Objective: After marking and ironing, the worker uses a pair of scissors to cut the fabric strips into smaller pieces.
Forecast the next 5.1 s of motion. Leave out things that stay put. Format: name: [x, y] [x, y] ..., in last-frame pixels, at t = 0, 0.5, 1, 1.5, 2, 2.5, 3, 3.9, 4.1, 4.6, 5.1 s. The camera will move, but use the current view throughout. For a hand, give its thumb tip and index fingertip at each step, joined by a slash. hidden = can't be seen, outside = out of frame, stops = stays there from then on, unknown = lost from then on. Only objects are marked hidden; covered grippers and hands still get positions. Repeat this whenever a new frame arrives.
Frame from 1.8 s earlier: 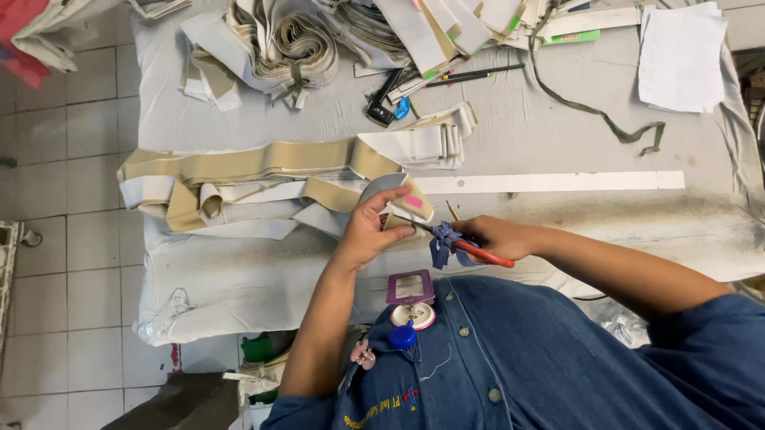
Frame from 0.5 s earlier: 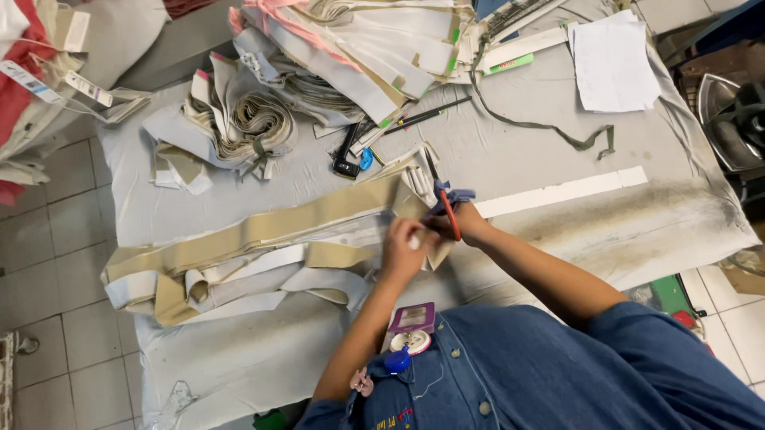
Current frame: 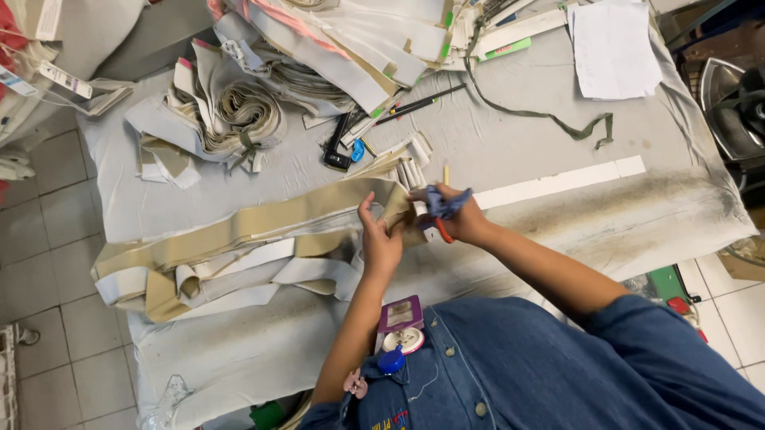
red-handled scissors wrapped in blue cloth: [435, 210] [402, 188] [446, 238] [405, 250] [427, 178] [411, 178] [315, 169] [391, 189] [361, 244] [381, 160] [389, 157]
beige and white fabric strip: [305, 208] [307, 215] [308, 216] [301, 217] [335, 240] [335, 240] [335, 240] hidden hidden hidden hidden
beige and white fabric strip: hidden hidden hidden hidden [316, 207] [296, 203] [281, 222] [312, 247] [322, 245] [300, 248] [296, 243]
left hand: [399, 232]/[373, 203] [397, 241]/[392, 219] [395, 258]/[388, 220] [394, 272]/[380, 233] [379, 206]/[378, 195] [311, 217]/[306, 212] [268, 263]/[263, 272] [342, 289]/[348, 287] [349, 277]/[349, 276] [270, 279]/[269, 272] [273, 271]/[262, 264]
right hand: [419, 229]/[423, 204] [398, 213]/[401, 200] [448, 268]/[461, 261] [402, 277]/[425, 268] [414, 208]/[424, 194] [399, 209]/[407, 194] [313, 199]/[315, 177] [376, 227]/[382, 211] [364, 277]/[360, 252] [384, 188]/[386, 166] [388, 181]/[389, 166]

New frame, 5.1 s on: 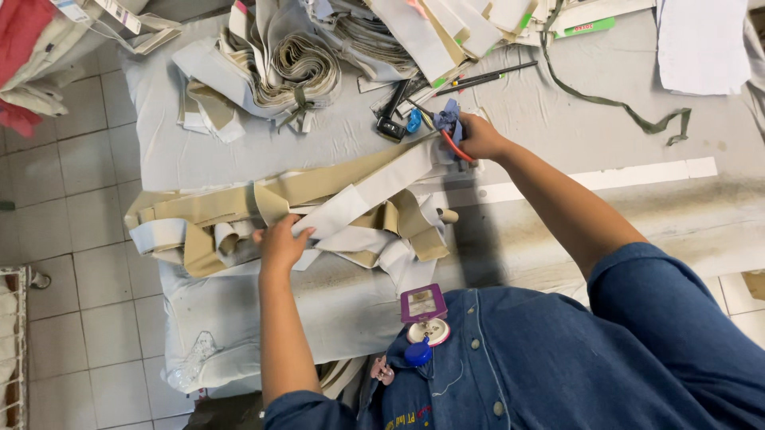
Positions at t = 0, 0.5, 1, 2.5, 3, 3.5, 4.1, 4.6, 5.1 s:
red-handled scissors wrapped in blue cloth: [447, 129] [424, 143] [405, 136] [432, 234] [470, 252] [436, 256] [430, 251] [494, 150] [473, 170]
yellow pencil: hidden hidden hidden [431, 186] [481, 221] hidden hidden hidden hidden
beige and white fabric strip: [341, 209] [355, 184] [346, 196] [395, 235] [384, 232] [386, 244] [391, 245] [414, 215] [414, 215]
left hand: [314, 236]/[302, 227] [340, 216]/[344, 203] [329, 221]/[327, 209] [403, 262]/[387, 222] [388, 244]/[382, 220] [399, 262]/[389, 225] [408, 260]/[398, 222] [415, 180]/[390, 167] [309, 247]/[305, 237]
right hand: [444, 155]/[445, 139] [414, 180]/[423, 155] [397, 171]/[402, 150] [436, 245]/[438, 226] [471, 293]/[478, 262] [429, 270]/[437, 267] [410, 277]/[427, 270] [476, 170]/[486, 157] [468, 184]/[476, 164]

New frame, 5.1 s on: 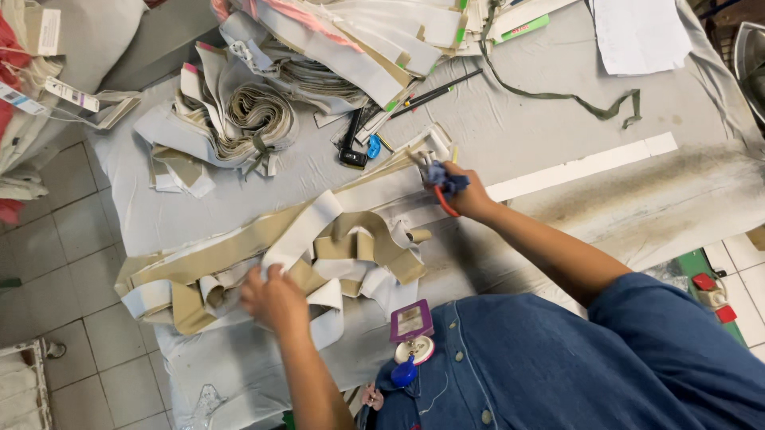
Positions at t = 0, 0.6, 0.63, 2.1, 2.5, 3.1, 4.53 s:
red-handled scissors wrapped in blue cloth: [439, 182] [489, 133] [490, 133] [499, 149] stops
yellow pencil: hidden [531, 106] [534, 102] [280, 201] [287, 251] [534, 199] [432, 180]
beige and white fabric strip: hidden hidden hidden hidden hidden [337, 271] [207, 311]
beige and white fabric strip: [365, 233] [287, 248] [281, 253] [9, 316] outside [287, 395] [397, 384]
left hand: [287, 286]/[282, 278] [356, 243]/[346, 226] [337, 259]/[316, 251] outside outside outside outside
right hand: [432, 199]/[436, 179] [506, 148]/[509, 124] [505, 148]/[507, 127] [321, 250]/[312, 249] [332, 346]/[226, 255] [556, 248]/[552, 246] [458, 252]/[449, 244]

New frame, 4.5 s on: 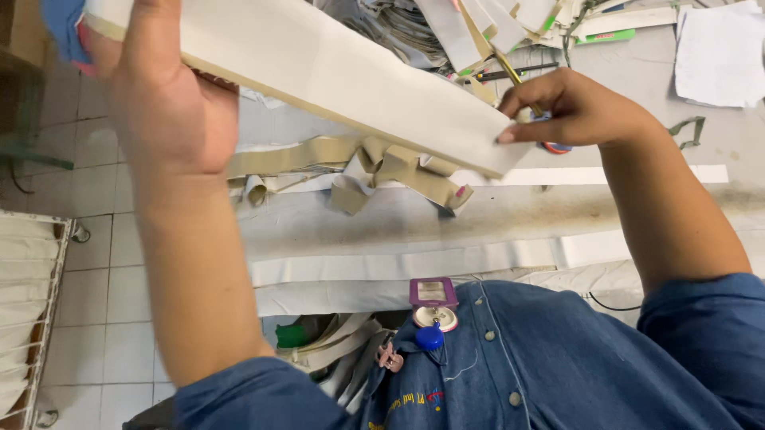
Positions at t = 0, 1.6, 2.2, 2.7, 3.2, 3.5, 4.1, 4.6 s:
yellow pencil: [512, 74] hidden hidden hidden [669, 217] hidden hidden hidden
beige and white fabric strip: hidden [405, 162] [375, 164] [315, 133] [406, 252] [394, 274] [367, 257] [367, 257]
beige and white fabric strip: [323, 78] [403, 267] [411, 248] [411, 248] hidden hidden hidden hidden
beige and white fabric strip: [287, 158] [287, 158] [287, 158] [287, 158] [287, 158] [287, 158] [408, 65] [300, 25]
left hand: outside [257, 254]/[251, 258] [358, 248]/[363, 195] unknown
right hand: [512, 150]/[505, 144] [478, 200]/[480, 185] [344, 172]/[332, 161] [501, 157]/[494, 145] [640, 247]/[639, 250] [552, 213]/[561, 196] unknown

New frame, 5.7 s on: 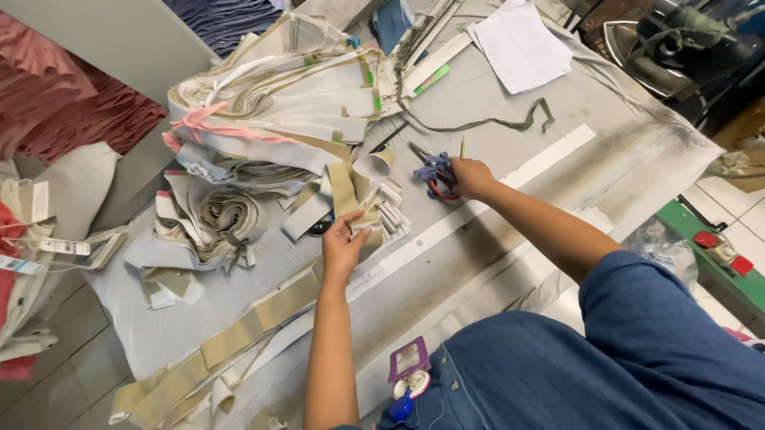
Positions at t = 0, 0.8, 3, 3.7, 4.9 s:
red-handled scissors wrapped in blue cloth: [435, 172] [415, 251] [461, 203] [434, 286] [421, 263]
yellow pencil: [463, 149] [420, 232] [439, 227] hidden hidden
beige and white fabric strip: [344, 197] [375, 233] hidden hidden hidden
beige and white fabric strip: [269, 313] [269, 313] [328, 297] [330, 309] [351, 303]
left hand: [367, 236]/[359, 216] [389, 264]/[382, 226] [291, 358]/[268, 365] [339, 311]/[334, 303] [354, 315]/[352, 298]
right hand: [454, 196]/[459, 176] [416, 277]/[430, 269] [445, 265]/[442, 244] [436, 312]/[438, 291] [425, 289]/[433, 269]

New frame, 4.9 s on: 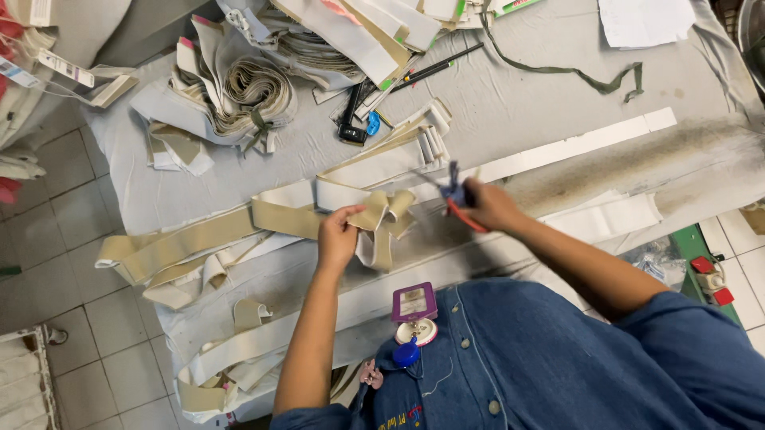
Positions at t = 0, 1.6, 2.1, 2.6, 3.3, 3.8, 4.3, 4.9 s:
red-handled scissors wrapped in blue cloth: [455, 197] [508, 162] [508, 162] [508, 162] [494, 161] [441, 153] [435, 141] [508, 232]
yellow pencil: hidden hidden [675, 90] [677, 165] [539, 135] hidden hidden hidden
beige and white fabric strip: hidden [407, 186] [408, 238] [410, 275] [403, 285] stops
beige and white fabric strip: [365, 217] [337, 232] [337, 232] [337, 232] [328, 191] [327, 187] [357, 206] [443, 206]
left hand: [366, 229]/[369, 212] [273, 285]/[256, 262] unknown
right hand: [450, 224]/[462, 208] [637, 92]/[655, 83] [626, 150]/[624, 141] [637, 202]/[647, 186] [510, 184]/[519, 161] [444, 177]/[450, 167] [416, 173]/[427, 163] [496, 275]/[490, 246]

